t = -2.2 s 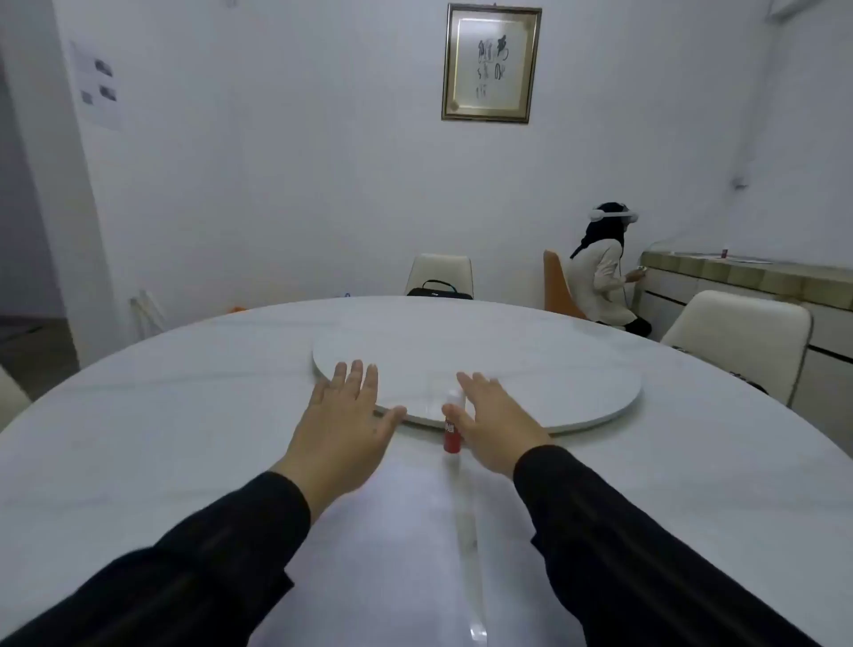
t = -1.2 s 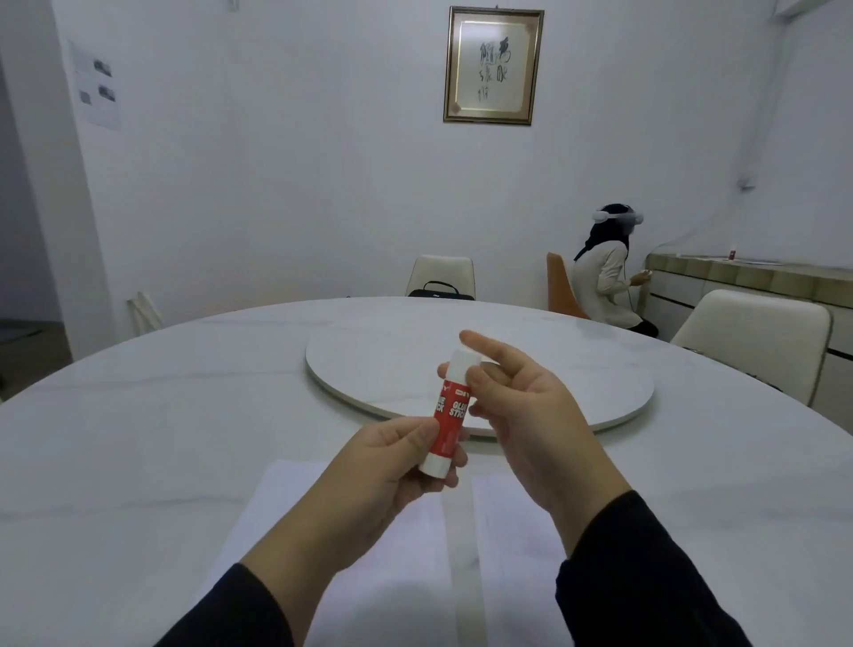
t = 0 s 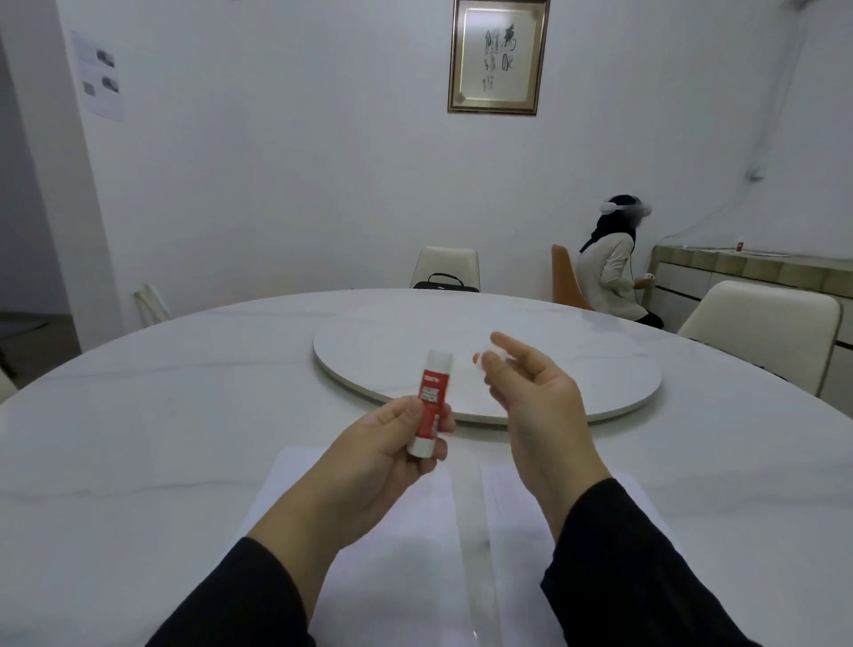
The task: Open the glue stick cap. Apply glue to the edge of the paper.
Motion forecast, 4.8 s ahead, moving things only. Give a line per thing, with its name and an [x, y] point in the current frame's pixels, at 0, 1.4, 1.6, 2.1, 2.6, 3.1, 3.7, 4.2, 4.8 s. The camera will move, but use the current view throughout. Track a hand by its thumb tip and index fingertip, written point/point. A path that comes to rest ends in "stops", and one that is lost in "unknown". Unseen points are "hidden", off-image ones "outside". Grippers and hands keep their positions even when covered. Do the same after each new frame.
red and white glue stick: [429, 404] [431, 385] [427, 385] [426, 387] [427, 389] [424, 392] [524, 374] [536, 375] [535, 372]
white glue stick cap: [489, 360] hidden hidden hidden hidden hidden [457, 441] stops
white paper sheet 1: [360, 550] [360, 550] [360, 550] [360, 550] [360, 550] [360, 550] [365, 541] [357, 547] [346, 523]
left hand: [421, 402]/[454, 411] [428, 382]/[446, 371] [423, 383]/[440, 373] [425, 385]/[447, 379] [428, 390]/[449, 380] [429, 393]/[447, 393] [391, 486]/[358, 437] [367, 481]/[353, 453] [338, 423]/[350, 438]
right hand: [481, 357]/[487, 336] [455, 406]/[411, 457] [430, 428]/[424, 447] [431, 420]/[412, 450] [434, 425]/[419, 448] [435, 423]/[418, 435] [535, 386]/[505, 393] [548, 383]/[522, 394] [548, 382]/[520, 390]

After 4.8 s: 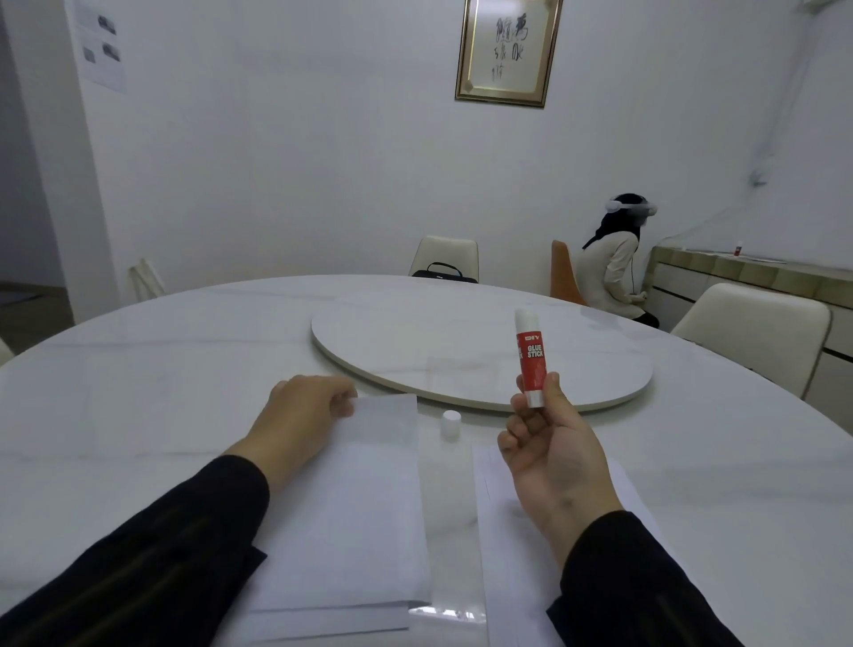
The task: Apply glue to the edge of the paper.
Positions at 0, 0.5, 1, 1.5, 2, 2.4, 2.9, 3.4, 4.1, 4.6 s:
red and white glue stick: [530, 359] [551, 354] [470, 404] [427, 425] [451, 492] [510, 586] [568, 489] [487, 381] [425, 437] [489, 464]
white paper sheet 1: [340, 496] [386, 505] [377, 542] [374, 552] [374, 552] [374, 552] [316, 529] [336, 536] [337, 529] [337, 529]
white paper sheet 3: [327, 619] [327, 619] [327, 619] [327, 619] [327, 619] [327, 619] [397, 450] [357, 447] [347, 446] [347, 446]
left hand: [335, 402]/[346, 416] [372, 402]/[373, 406] [412, 513]/[417, 447] [412, 536]/[407, 446] [412, 530]/[407, 443] [412, 532]/[409, 446] [377, 512]/[386, 459] [405, 539]/[413, 460] [398, 543]/[408, 458] [380, 547]/[410, 469]
right hand: [542, 369]/[515, 376] [557, 362]/[543, 368] [475, 381]/[467, 386] [428, 412]/[428, 418] [452, 468]/[449, 479] [503, 535]/[494, 542] [606, 466]/[569, 465] [492, 357]/[491, 361] [422, 427]/[421, 425] [492, 432]/[483, 440]

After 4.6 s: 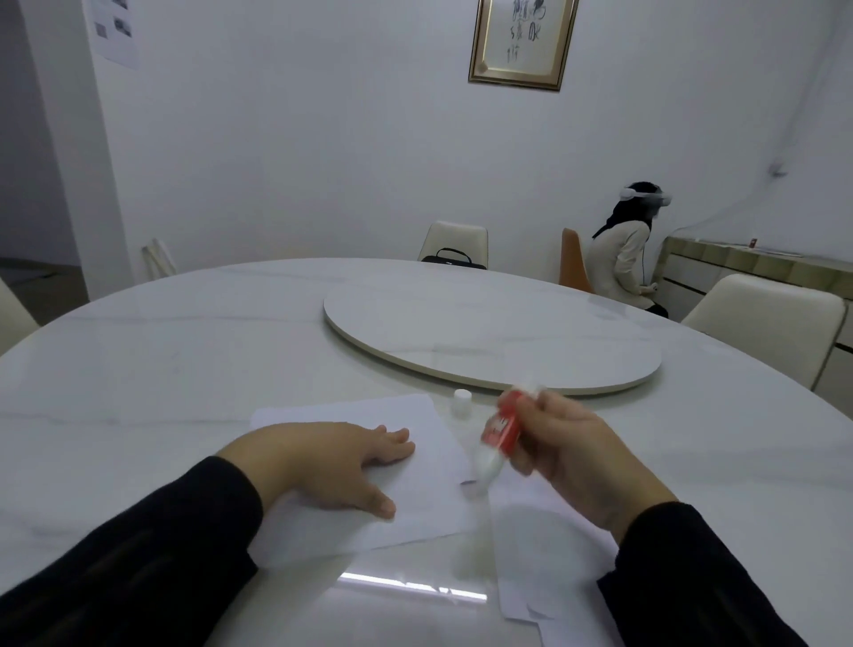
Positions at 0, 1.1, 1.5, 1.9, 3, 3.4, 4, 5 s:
red and white glue stick: [501, 435] [584, 407] [598, 366] [520, 389] [439, 344] [387, 378] [381, 440] [483, 402]
white paper sheet 1: [353, 487] [349, 482] [349, 478] [349, 478] [335, 470] [323, 468] [323, 468] [327, 462]
white paper sheet 3: [367, 416] [447, 476] [406, 481] [406, 481] [406, 481] [406, 481] [406, 481] [302, 546]
white paper sheet 4: hidden [407, 567] [349, 561] [349, 561] [349, 561] [349, 561] [349, 561] [194, 469]
left hand: [394, 511]/[422, 441] [386, 483]/[404, 433] [391, 484]/[403, 436] [388, 482]/[401, 433] [379, 454]/[378, 408] [379, 452]/[378, 406] [377, 449]/[376, 407] [387, 478]/[398, 428]
right hand: [505, 405]/[496, 413] [598, 391]/[582, 399] [608, 342]/[605, 338] [507, 409]/[522, 407] [430, 317]/[436, 347] [379, 370]/[391, 380] [376, 435]/[393, 457] [477, 391]/[478, 392]

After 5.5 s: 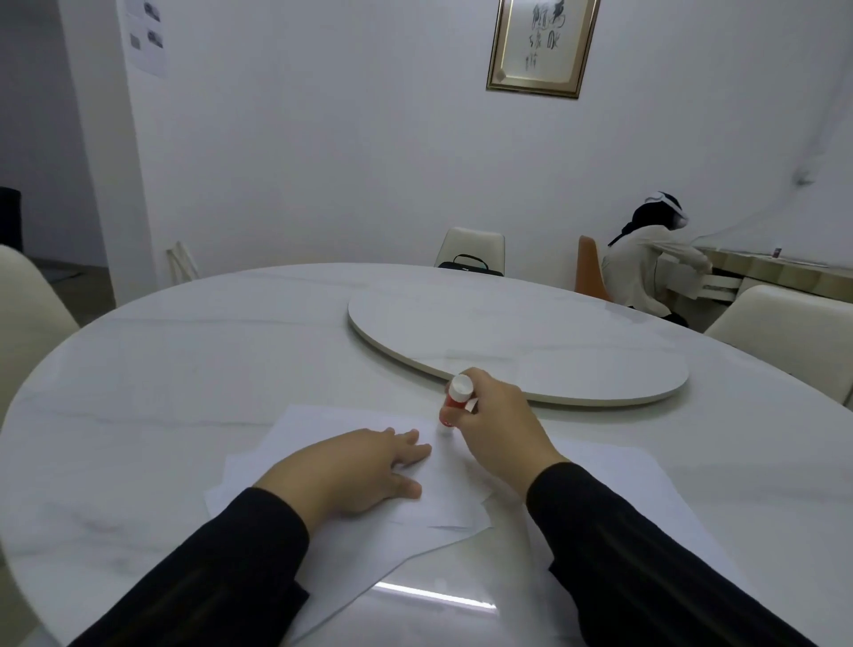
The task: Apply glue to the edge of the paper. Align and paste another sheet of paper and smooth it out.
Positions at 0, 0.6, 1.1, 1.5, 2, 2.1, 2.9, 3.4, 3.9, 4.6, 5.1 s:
red and white glue stick: [454, 404] [507, 443] [482, 368] [469, 376] stops
white paper sheet 2: [626, 531] [626, 531] [626, 531] [626, 531] [647, 529] [650, 521] [528, 344] [429, 430] [423, 462] [417, 478] [419, 479]
left hand: [422, 482]/[435, 435] [420, 480]/[435, 434] [433, 481]/[451, 438] [437, 485]/[456, 440] [465, 497]/[482, 450] [474, 497]/[489, 449] [414, 364]/[428, 376] [334, 426]/[324, 438] [311, 467]/[309, 463] [303, 476]/[298, 471] [306, 481]/[301, 471]
right hand: [448, 403]/[451, 404] [492, 441]/[497, 422] [471, 373]/[484, 349] [452, 382]/[482, 361] [592, 477]/[594, 419] [591, 472]/[596, 413] [601, 317]/[601, 311] [501, 430]/[502, 437] [490, 457]/[508, 464] [487, 491]/[514, 480] [485, 495]/[508, 475]

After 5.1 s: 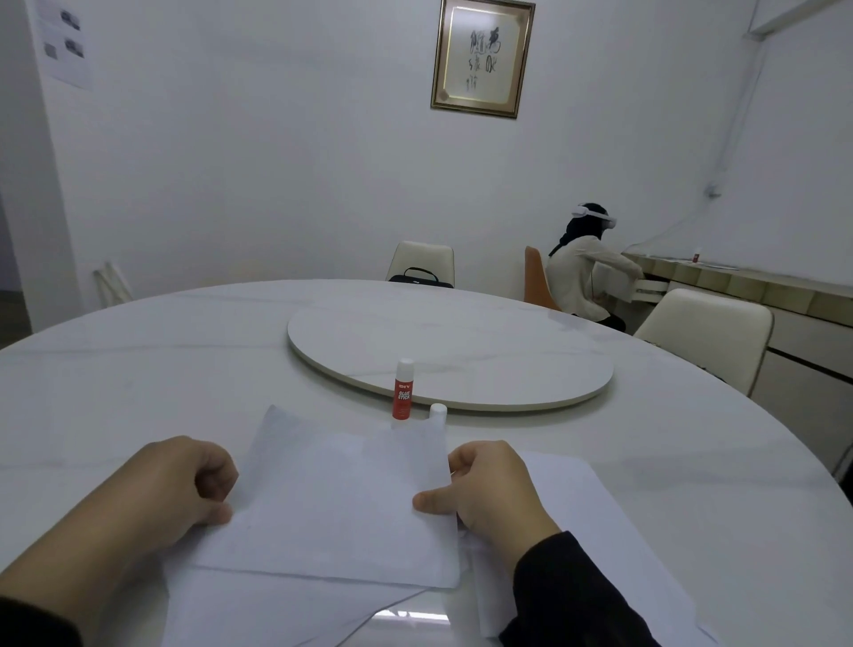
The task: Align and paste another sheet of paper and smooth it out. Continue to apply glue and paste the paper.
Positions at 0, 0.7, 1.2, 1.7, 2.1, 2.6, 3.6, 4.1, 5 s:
red and white glue stick: [403, 392] [403, 392] [403, 392] [403, 392] [403, 392] [403, 392] [403, 392] [403, 392] [440, 377]
white paper sheet 1: [300, 497] [300, 497] [300, 497] [300, 497] [300, 497] [355, 517] [524, 380] [507, 398] [520, 404]
white paper sheet 2: [341, 500] [350, 513] [350, 513] [350, 513] [350, 513] [356, 514] [525, 378] [507, 396] [520, 402]
white paper sheet 3: [280, 603] [280, 603] [280, 603] [280, 603] [280, 603] [280, 603] [306, 535] [311, 522] [323, 538]
left hand: [226, 514]/[218, 504] [306, 443]/[311, 381] [335, 542]/[360, 458] [321, 540]/[333, 444] [313, 549]/[328, 443] [313, 548]/[329, 444] [310, 496]/[306, 462] [307, 491]/[317, 432] [366, 452]/[374, 413]
right hand: [412, 509]/[435, 487] [362, 450]/[393, 370] [356, 544]/[386, 445] [381, 548]/[411, 447] [435, 580]/[425, 449] [403, 514]/[420, 451] [567, 401]/[583, 395] [504, 366]/[557, 364] [424, 381]/[449, 365]

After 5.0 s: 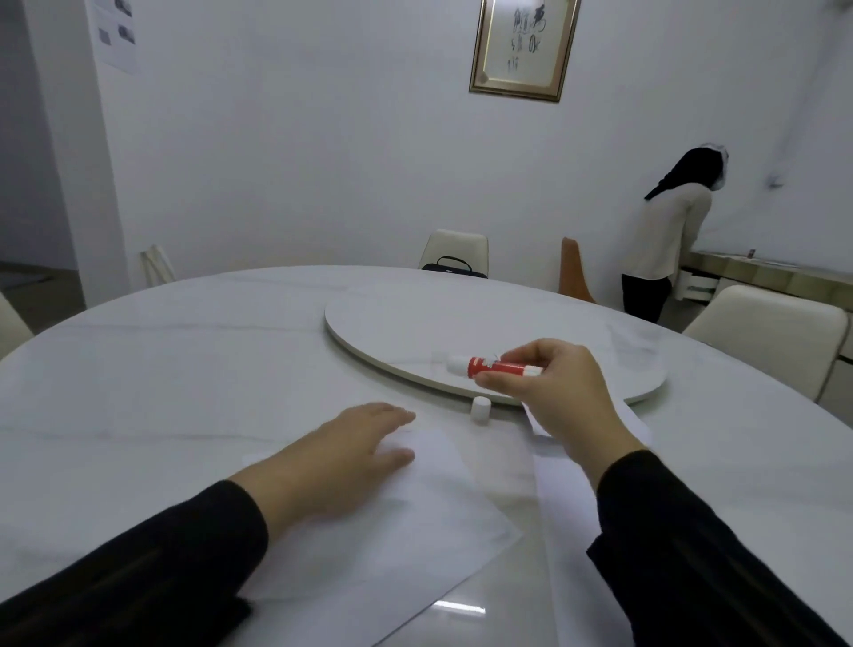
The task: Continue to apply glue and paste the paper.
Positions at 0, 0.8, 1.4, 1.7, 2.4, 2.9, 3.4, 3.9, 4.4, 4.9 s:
red and white glue stick: [494, 370] [458, 411] [469, 460] [483, 499] [553, 393] [501, 413] [482, 388] [435, 403] [436, 469] [484, 567]
white paper sheet 3: [367, 531] [361, 538] [361, 538] [361, 538] [352, 514] [357, 513] [360, 523] stops
white paper sheet 4: outside outside outside outside [457, 529] [472, 539] stops
left hand: [410, 444]/[418, 403] [423, 484]/[433, 435] [424, 486]/[432, 436] [423, 486]/[433, 435] [402, 480]/[403, 436] [420, 494]/[423, 433] [421, 487]/[421, 427] [406, 468]/[417, 425] [403, 464]/[420, 425] [407, 470]/[416, 428]
right hand: [475, 372]/[501, 357] [448, 422]/[446, 410] [458, 464]/[453, 449] [472, 501]/[465, 484] [556, 383]/[539, 374] [499, 399]/[493, 399] [476, 382]/[480, 377] [434, 403]/[434, 401] [427, 455]/[444, 457] [472, 550]/[458, 532]

